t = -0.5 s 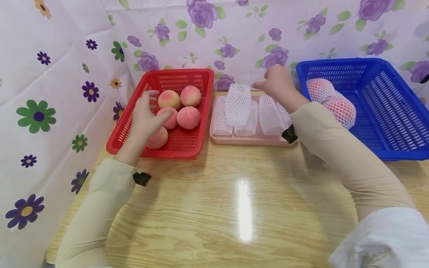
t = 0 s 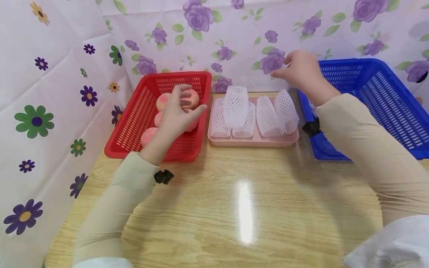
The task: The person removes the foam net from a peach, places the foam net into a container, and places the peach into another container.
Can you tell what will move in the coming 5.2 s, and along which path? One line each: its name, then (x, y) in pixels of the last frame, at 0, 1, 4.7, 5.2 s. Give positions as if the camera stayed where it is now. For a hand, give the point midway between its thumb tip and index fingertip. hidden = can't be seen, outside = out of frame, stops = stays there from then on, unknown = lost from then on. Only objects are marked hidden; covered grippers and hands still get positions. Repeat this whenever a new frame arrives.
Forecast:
left hand: (197, 98) (272, 112) (310, 132) (309, 133)
right hand: (274, 70) (320, 69) unknown

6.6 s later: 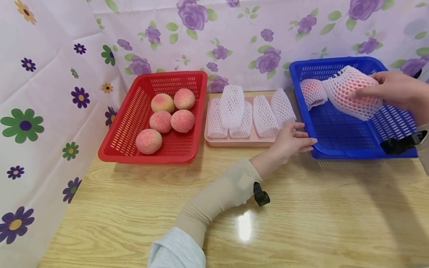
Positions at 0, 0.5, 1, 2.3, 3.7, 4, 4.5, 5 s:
pink peach: (353, 92) (346, 94) (330, 103) (275, 127) (257, 123) (256, 122) (259, 124) (255, 131)
white foam net: (352, 92) (344, 93) (327, 102) (272, 125) (255, 123) (255, 121) (257, 123) (254, 130)
left hand: (307, 133) (299, 133) (288, 123) (257, 126) (238, 125) (238, 126) (231, 123) (229, 125)
right hand: (349, 91) (343, 91) (325, 100) (272, 126) (254, 126) (255, 126) (258, 127) (255, 132)

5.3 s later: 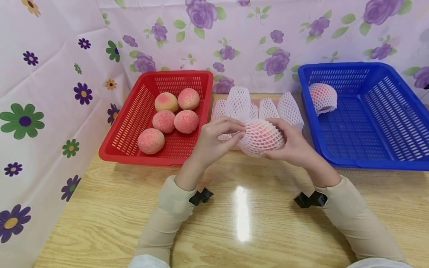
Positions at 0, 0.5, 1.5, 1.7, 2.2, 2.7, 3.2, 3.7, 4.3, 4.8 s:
pink peach: (261, 137) (261, 137) (255, 135) (255, 134) (250, 133) (243, 124) (240, 119) (243, 120) stops
white foam net: (261, 137) (263, 138) (261, 137) (261, 137) (260, 137) (255, 128) (253, 122) (257, 122) (263, 116) (264, 114)
left hand: (241, 133) (242, 136) (245, 134) (242, 132) (241, 131) (233, 124) (230, 119) (232, 120) stops
right hand: (259, 138) (259, 137) (261, 135) (261, 136) (262, 135) (262, 132) (258, 136) (266, 132) (274, 120) (267, 124)

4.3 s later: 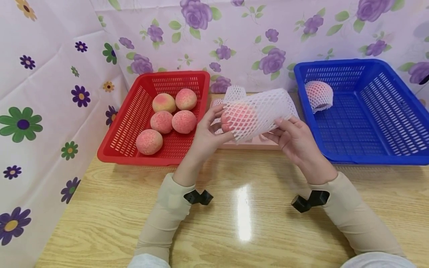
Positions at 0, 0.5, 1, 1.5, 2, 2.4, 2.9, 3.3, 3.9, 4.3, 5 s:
pink peach: (239, 120) (241, 120) (229, 121) (208, 120) (183, 121) (168, 121) (168, 130) (171, 136) (178, 143) stops
white foam net: (259, 115) (260, 112) (261, 106) (269, 94) (267, 83) (264, 85) (260, 93) (259, 99) (259, 105) (256, 110) (257, 109)
left hand: (229, 120) (230, 120) (224, 116) (207, 113) (184, 111) (172, 111) (174, 125) (176, 131) (182, 139) stops
right hand: (270, 118) (262, 122) (267, 115) (276, 95) (275, 85) (269, 83) (267, 89) (266, 95) (264, 103) (261, 109) (260, 108)

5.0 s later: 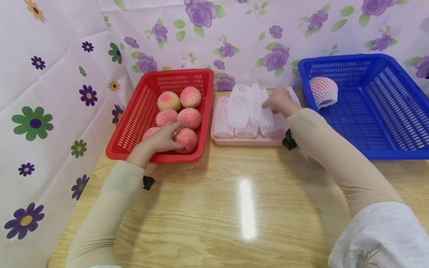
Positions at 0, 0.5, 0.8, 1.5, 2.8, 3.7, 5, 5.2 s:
left hand: (187, 136) (184, 133) (185, 126) (218, 111) (293, 114) (309, 128) (314, 130) (314, 129)
right hand: (264, 105) (266, 102) (268, 100) (272, 86) (311, 68) (325, 75) (325, 88) (324, 89)

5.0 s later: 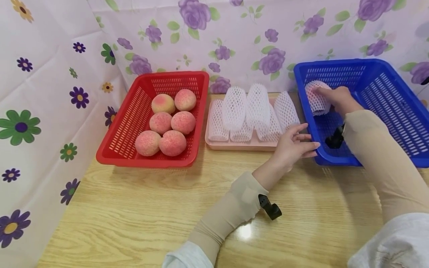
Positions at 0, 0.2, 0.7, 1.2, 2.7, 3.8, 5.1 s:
pink peach: (318, 95) (318, 95) (318, 94) (318, 92) (324, 87) (332, 86) (318, 109)
white foam net: (318, 98) (318, 98) (318, 97) (319, 96) (326, 92) (336, 91) (324, 111)
left hand: (309, 135) (309, 134) (309, 134) (309, 135) (310, 134) (310, 134) (286, 115)
right hand: (321, 92) (319, 93) (318, 94) (316, 94) (322, 86) (331, 84) (317, 104)

